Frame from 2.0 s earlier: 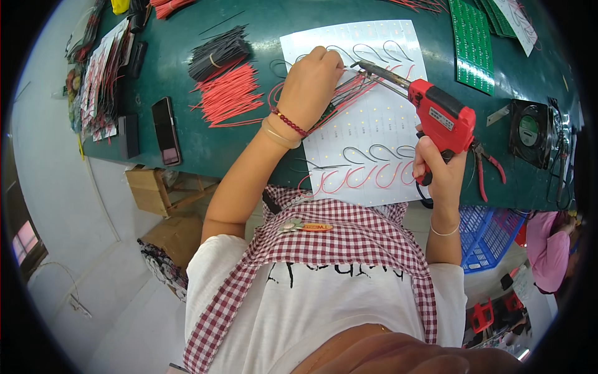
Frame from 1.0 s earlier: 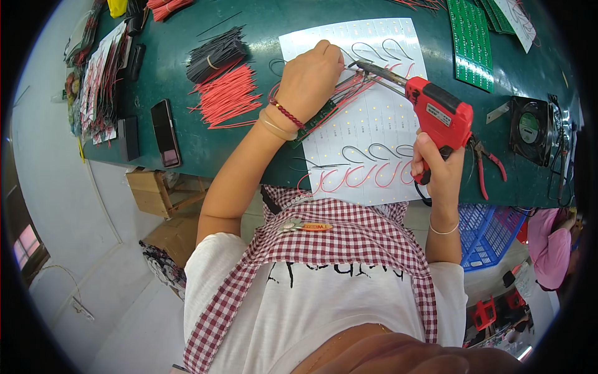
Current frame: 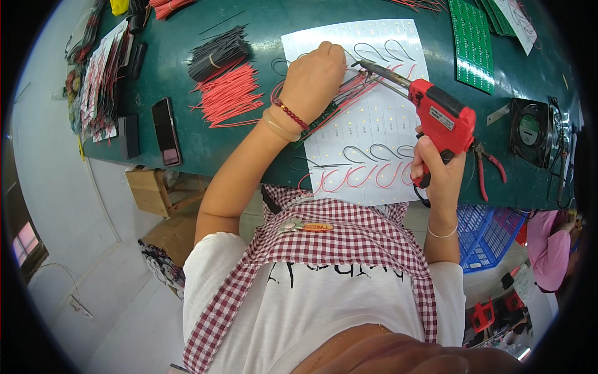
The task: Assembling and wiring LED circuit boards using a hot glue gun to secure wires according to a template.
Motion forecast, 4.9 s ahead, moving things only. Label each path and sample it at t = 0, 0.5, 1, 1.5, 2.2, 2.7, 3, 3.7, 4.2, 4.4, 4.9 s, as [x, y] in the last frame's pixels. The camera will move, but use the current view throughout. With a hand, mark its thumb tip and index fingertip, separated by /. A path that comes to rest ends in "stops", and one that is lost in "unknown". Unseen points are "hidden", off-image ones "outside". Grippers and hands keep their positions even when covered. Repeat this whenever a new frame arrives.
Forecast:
red soldering gun: [442, 117] [439, 118] [439, 118] [444, 120] [434, 118] [450, 121] [477, 123] [469, 122] stops
left hand: [341, 65]/[336, 62] [339, 67]/[337, 65] [340, 66]/[337, 64] [339, 64]/[336, 64] [337, 61]/[335, 63] [340, 60]/[337, 61] [334, 69]/[334, 65] [328, 75]/[332, 72] [316, 80]/[330, 73] stops
right hand: [421, 138]/[418, 132] [418, 137]/[417, 135] [418, 138]/[418, 141] [423, 138]/[421, 135] [413, 139]/[413, 139] [431, 138]/[428, 126] [470, 135]/[459, 121] [472, 129]/[459, 117] stops

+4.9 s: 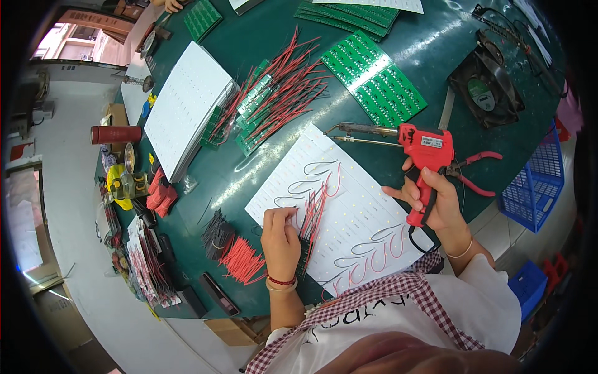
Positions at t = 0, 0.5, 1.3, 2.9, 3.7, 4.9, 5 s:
red soldering gun: [428, 149] [429, 147] [445, 160] [524, 84] stops
left hand: [286, 225]/[293, 211] [287, 224]/[293, 210] [292, 219]/[297, 208] [291, 211]/[294, 204] [288, 218]/[288, 214] [290, 229]/[290, 223] [290, 229]/[290, 223]
right hand: [426, 166]/[409, 166] [427, 163]/[409, 164] [450, 168]/[423, 170] [504, 144]/[502, 143] [382, 109]/[395, 68] unknown

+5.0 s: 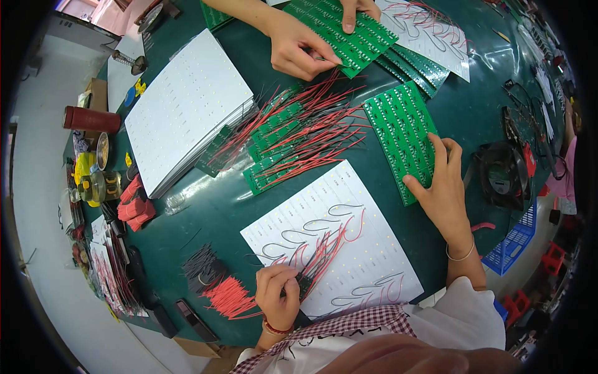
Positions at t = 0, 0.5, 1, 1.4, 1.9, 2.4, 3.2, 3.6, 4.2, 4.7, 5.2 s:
large green circuit board panel: hidden [403, 143] [405, 138] [405, 139] [406, 139] [411, 143] [413, 139] [415, 137] [419, 137] [397, 147] [394, 143]
left hand: [292, 277]/[294, 272] [290, 279]/[292, 274] [285, 279]/[288, 274] [284, 279]/[287, 274] [285, 280]/[289, 275] [291, 277]/[294, 274] [293, 280]/[296, 275] [302, 281]/[299, 274] [307, 285]/[307, 280] [291, 284]/[295, 279] [286, 286]/[291, 280]

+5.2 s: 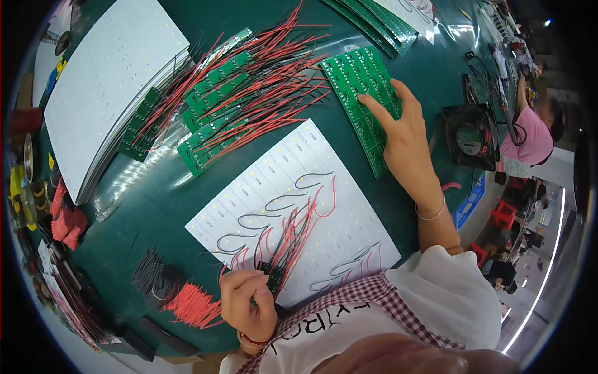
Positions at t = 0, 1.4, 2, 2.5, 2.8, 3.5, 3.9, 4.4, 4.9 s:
large green circuit board panel: [364, 101] [397, 165] outside [400, 352] outside stops
left hand: [258, 284]/[262, 276] [294, 289]/[277, 265] outside [354, 369]/outside [348, 370]/outside [350, 368]/outside [352, 363]/outside [351, 362]/outside [350, 364]/outside
right hand: [394, 132]/[366, 98] [372, 210]/[485, 189] [352, 349]/outside [499, 303]/[534, 238] [418, 362]/[470, 350] [416, 361]/[460, 354] [420, 357]/[463, 351] [415, 358]/[464, 348] [411, 366]/[465, 356]

